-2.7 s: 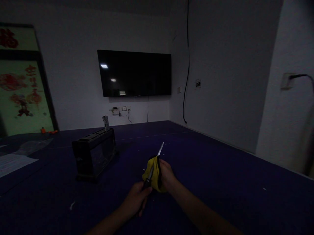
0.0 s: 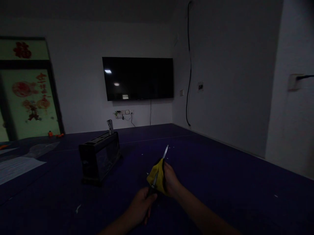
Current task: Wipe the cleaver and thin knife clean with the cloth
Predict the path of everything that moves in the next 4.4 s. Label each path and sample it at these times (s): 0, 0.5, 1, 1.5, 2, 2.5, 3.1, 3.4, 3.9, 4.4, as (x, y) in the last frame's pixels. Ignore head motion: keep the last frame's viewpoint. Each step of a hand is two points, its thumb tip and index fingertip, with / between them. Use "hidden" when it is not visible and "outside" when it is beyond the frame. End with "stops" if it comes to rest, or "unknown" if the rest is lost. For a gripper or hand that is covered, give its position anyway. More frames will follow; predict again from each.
black-handled thin knife: (157, 174) (161, 176) (161, 176) (161, 176) (164, 179) (162, 177) (165, 178) (165, 179) (165, 179) (162, 177)
yellow and grey cloth: (158, 177) (165, 173) (163, 175) (163, 175) (169, 172) (166, 174) (170, 171) (171, 171) (169, 172) (166, 174)
left hand: (158, 193)/(156, 198) (160, 196)/(157, 201) (159, 196)/(155, 201) (159, 195)/(156, 200) (161, 199)/(156, 204) (159, 197)/(155, 203) (162, 200)/(157, 205) (162, 201)/(156, 205) (161, 200)/(156, 205) (160, 197)/(155, 202)
right hand: (159, 162)/(157, 166) (168, 157)/(166, 160) (166, 159)/(164, 163) (166, 160)/(164, 162) (174, 156)/(172, 158) (168, 159)/(165, 162) (175, 154)/(175, 157) (176, 156)/(175, 157) (175, 156)/(172, 158) (170, 158)/(167, 160)

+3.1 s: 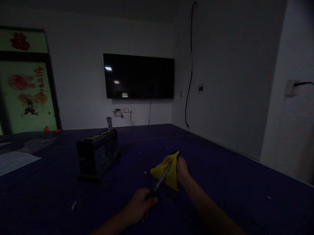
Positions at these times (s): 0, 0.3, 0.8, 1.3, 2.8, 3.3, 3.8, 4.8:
right hand: (173, 154)/(173, 157) (174, 155)/(173, 157) (173, 156)/(170, 158) (167, 158)/(165, 160) (175, 156)/(171, 159) unknown

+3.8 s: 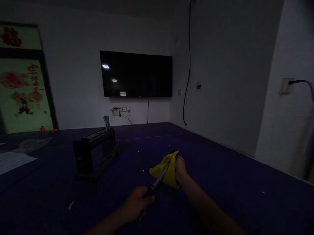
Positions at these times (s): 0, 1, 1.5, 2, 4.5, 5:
black-handled thin knife: (161, 176) (160, 176) (157, 175) (155, 174) (160, 176) (162, 177)
yellow and grey cloth: (167, 169) (165, 169) (160, 173) (157, 176) (165, 172) (169, 169)
right hand: (173, 155)/(172, 156) (172, 156)/(169, 157) (166, 157)/(162, 160) (160, 160)/(157, 163) (171, 154)/(170, 156) (177, 151)/(176, 153)

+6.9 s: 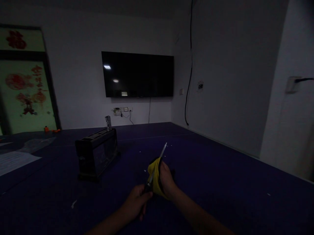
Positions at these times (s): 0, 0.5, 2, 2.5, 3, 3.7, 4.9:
black-handled thin knife: (155, 171) (150, 167) (142, 164) (142, 161) (139, 158) (64, 116) (81, 109)
yellow and grey cloth: (156, 180) (155, 184) (156, 187) (156, 189) stops
left hand: (154, 191)/(151, 197) (149, 187)/(148, 196) (143, 183)/(143, 187) (141, 182)/(142, 181) (138, 176)/(136, 177) (43, 124)/(42, 121) (69, 99)/(76, 101)

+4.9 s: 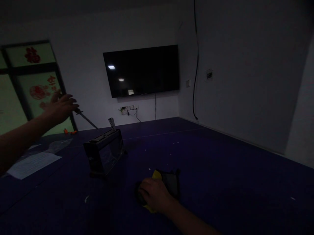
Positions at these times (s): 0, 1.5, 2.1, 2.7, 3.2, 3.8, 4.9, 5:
black-handled thin knife: (82, 115) (103, 128) (104, 127) (144, 116) (176, 114) (199, 116) stops
black knife block: (105, 152) (105, 152) (107, 150) (149, 149) (178, 143) (203, 145) (205, 144) (205, 144)
silver-handled cleaver: (112, 123) (112, 123) (112, 123) (156, 114) (186, 117) (206, 119) stops
left hand: (69, 108)/(77, 108) (102, 132)/(102, 124) (103, 147)/(88, 145) (130, 141)/(129, 137) (155, 131)/(154, 127) (158, 183)/(157, 190) unknown
right hand: (141, 192)/(142, 194) (140, 197)/(142, 197) (145, 183)/(141, 181) (167, 155)/(175, 137) (186, 145)/(203, 134) (202, 144)/(227, 140) (163, 169)/(158, 165) (161, 171)/(157, 171)

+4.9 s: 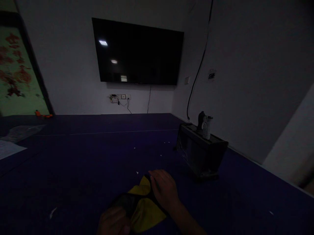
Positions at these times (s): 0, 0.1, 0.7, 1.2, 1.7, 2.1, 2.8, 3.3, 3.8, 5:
black-handled thin knife: (201, 121) (201, 121) (201, 121) (201, 121) (201, 121) (201, 121) (201, 121) (200, 121) hidden (110, 99)
yellow and grey cloth: (143, 204) (143, 205) (141, 205) (141, 206) (144, 208) (148, 212) (149, 219) (150, 218) (149, 219) (144, 223)
black knife block: (200, 151) (200, 151) (200, 151) (200, 151) (200, 151) (200, 151) (199, 150) (199, 150) hidden (108, 142)
silver-handled cleaver: (207, 127) (207, 127) (207, 127) (207, 127) (207, 127) (207, 127) (207, 127) (207, 126) hidden (127, 101)
right hand: (154, 180)/(148, 174) (151, 182)/(146, 180) (148, 191)/(152, 189) (146, 202)/(143, 188) (149, 192)/(150, 191) (169, 161)/(162, 159) (202, 141)/(236, 143) (200, 143)/(230, 146) unknown

